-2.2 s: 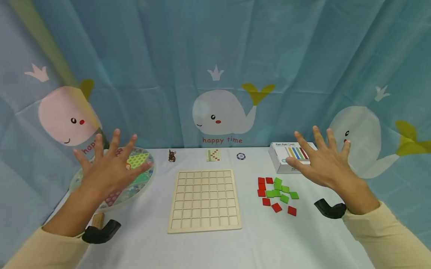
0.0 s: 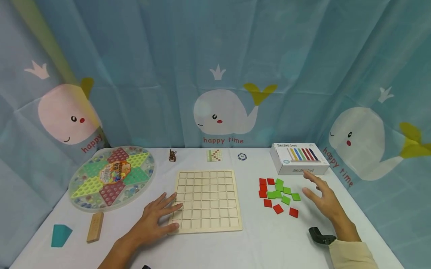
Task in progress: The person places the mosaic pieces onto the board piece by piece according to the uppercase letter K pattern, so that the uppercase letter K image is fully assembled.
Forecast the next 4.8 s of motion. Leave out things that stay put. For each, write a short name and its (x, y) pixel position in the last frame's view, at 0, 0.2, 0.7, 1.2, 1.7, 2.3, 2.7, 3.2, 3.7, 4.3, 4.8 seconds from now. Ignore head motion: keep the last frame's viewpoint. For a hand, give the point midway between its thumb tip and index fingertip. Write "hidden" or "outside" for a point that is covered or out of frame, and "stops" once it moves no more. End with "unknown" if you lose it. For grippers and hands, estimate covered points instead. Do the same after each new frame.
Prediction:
green square mosaic tile: (296, 197) (296, 197) (296, 197) (296, 193) (293, 183) (263, 170) (232, 165) (205, 164) (194, 169) (192, 173) (190, 173)
right hand: (300, 181) (298, 186) (295, 198) (297, 196) (294, 186) (264, 172) (231, 166) (202, 166) (190, 170) (187, 173) (187, 169)

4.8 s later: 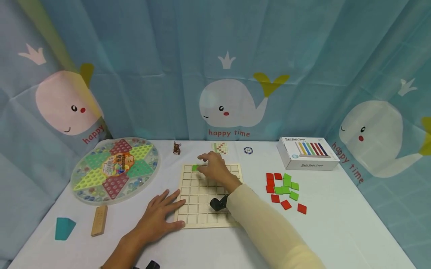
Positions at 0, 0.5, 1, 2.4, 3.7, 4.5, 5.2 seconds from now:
green square mosaic tile: (294, 196) (294, 196) hidden (294, 195) (257, 169) (206, 164) (196, 173)
right hand: (192, 164) (218, 167) (255, 176) (292, 196) (254, 171) (202, 166) (191, 174)

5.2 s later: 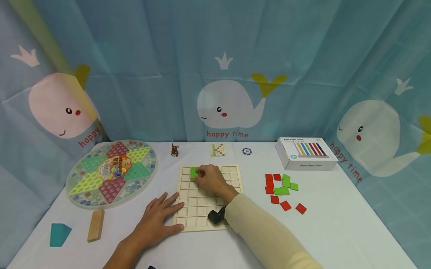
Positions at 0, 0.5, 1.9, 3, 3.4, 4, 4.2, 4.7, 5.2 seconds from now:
green square mosaic tile: (294, 187) (294, 187) (294, 187) (294, 187) (295, 187) (301, 180) (302, 178) (293, 175) (266, 177)
right hand: (189, 176) (188, 178) (255, 171) (295, 181) (294, 188) (299, 182) (301, 180) (292, 178) (266, 179)

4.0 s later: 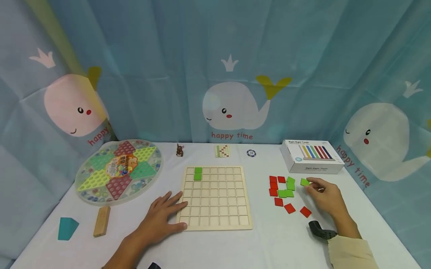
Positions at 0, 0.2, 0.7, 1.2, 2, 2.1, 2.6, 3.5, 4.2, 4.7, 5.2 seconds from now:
green square mosaic tile: (305, 182) (306, 180) (297, 177) (269, 177) (219, 174) (212, 176) (200, 181) (197, 184) stops
right hand: (304, 185) (305, 182) (296, 180) (268, 180) (214, 177) (208, 178) (195, 183) (192, 184) (217, 175) (255, 175) (289, 169)

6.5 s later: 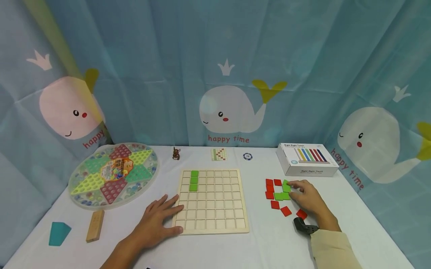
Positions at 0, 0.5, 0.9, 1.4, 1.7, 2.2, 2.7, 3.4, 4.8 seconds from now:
green square mosaic tile: (287, 188) (289, 185) (290, 176) (282, 172) (267, 176) (241, 174) (212, 179) (194, 192) (192, 196)
right hand: (286, 190) (290, 187) (291, 178) (283, 174) (268, 178) (240, 176) (209, 181) (190, 193) (192, 194)

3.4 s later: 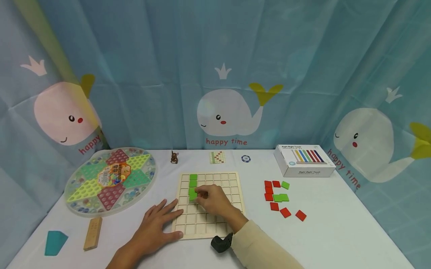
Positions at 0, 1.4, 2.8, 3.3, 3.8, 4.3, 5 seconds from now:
right hand: (190, 197) (191, 197) (230, 185) (269, 178) (285, 174) (288, 182) (285, 190)

